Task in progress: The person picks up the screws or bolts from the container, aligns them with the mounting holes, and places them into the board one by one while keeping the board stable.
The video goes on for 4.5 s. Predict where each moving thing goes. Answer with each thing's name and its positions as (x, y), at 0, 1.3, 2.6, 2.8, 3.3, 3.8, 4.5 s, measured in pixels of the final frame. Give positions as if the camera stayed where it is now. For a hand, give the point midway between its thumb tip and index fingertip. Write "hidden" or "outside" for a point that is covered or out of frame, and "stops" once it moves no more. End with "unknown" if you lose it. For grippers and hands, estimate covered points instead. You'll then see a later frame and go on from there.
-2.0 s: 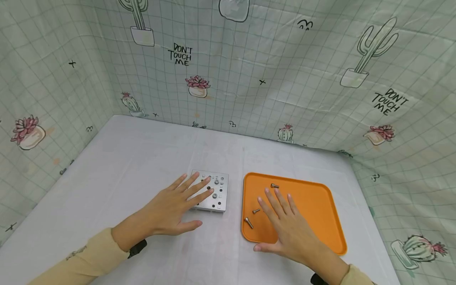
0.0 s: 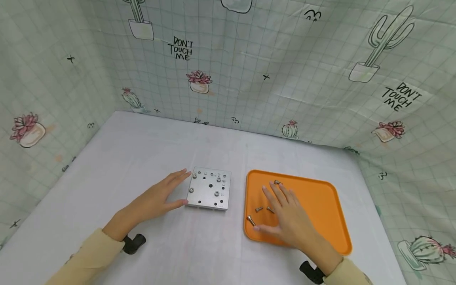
small dark steel screw: (270, 211) (269, 209) (268, 204) (263, 201) (237, 197) (222, 199) (216, 203)
right hand: (259, 206) (269, 208) (269, 203) (264, 201) (238, 197) (223, 198) (218, 202)

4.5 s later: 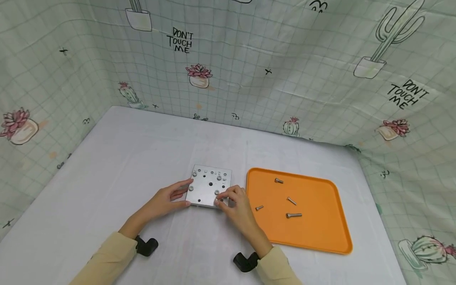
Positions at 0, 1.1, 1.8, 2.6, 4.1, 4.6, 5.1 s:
short silver screw: (259, 208) (259, 208) (260, 208) (260, 207) (258, 207) (252, 200) (235, 198)
right hand: (218, 200) (222, 199) (247, 197) (258, 205) (259, 205) (253, 200) (236, 197)

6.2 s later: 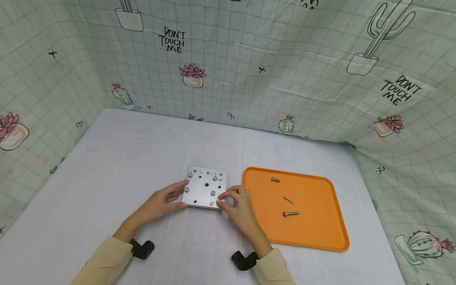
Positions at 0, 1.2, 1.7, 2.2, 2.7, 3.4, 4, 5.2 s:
long silver socket bolt: (248, 220) (248, 220) (248, 220) (247, 217) (247, 217) (251, 212) (245, 195) (217, 181)
right hand: (219, 201) (253, 202) (251, 211) (248, 216) (248, 217) (254, 210) (246, 194) (219, 180)

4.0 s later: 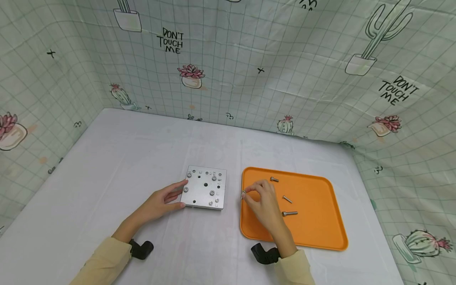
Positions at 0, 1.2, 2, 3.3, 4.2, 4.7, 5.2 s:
long silver socket bolt: (244, 196) (216, 182) (206, 183) stops
right hand: (245, 194) (218, 181) (208, 181) (210, 184) (249, 177) (270, 175) (272, 178)

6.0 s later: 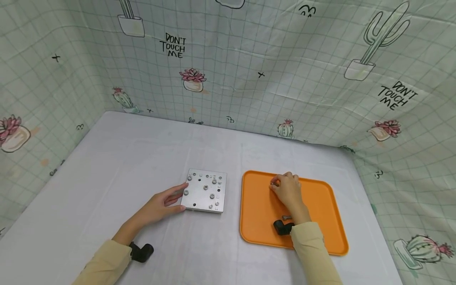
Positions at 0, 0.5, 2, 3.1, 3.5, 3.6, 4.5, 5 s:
short thick socket bolt: (274, 183) (272, 183) (229, 174) (221, 176) stops
right hand: (271, 184) (271, 183) (229, 173) (222, 175) (222, 177) (222, 177) (245, 177) (267, 181)

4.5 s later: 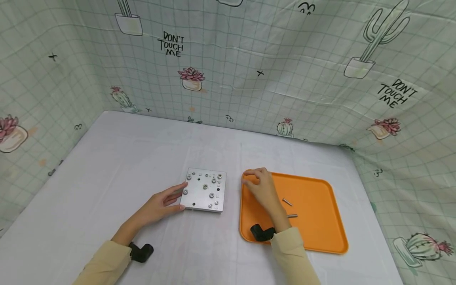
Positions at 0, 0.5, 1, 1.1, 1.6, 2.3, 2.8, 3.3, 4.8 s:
thin silver screw: (287, 202) (287, 202) (287, 202) (287, 202) (284, 200) (283, 200) (283, 200) (280, 194) (222, 183)
right hand: (244, 177) (266, 180) (283, 188) (284, 190) (285, 197) (284, 199) (285, 199) (281, 192) (224, 183)

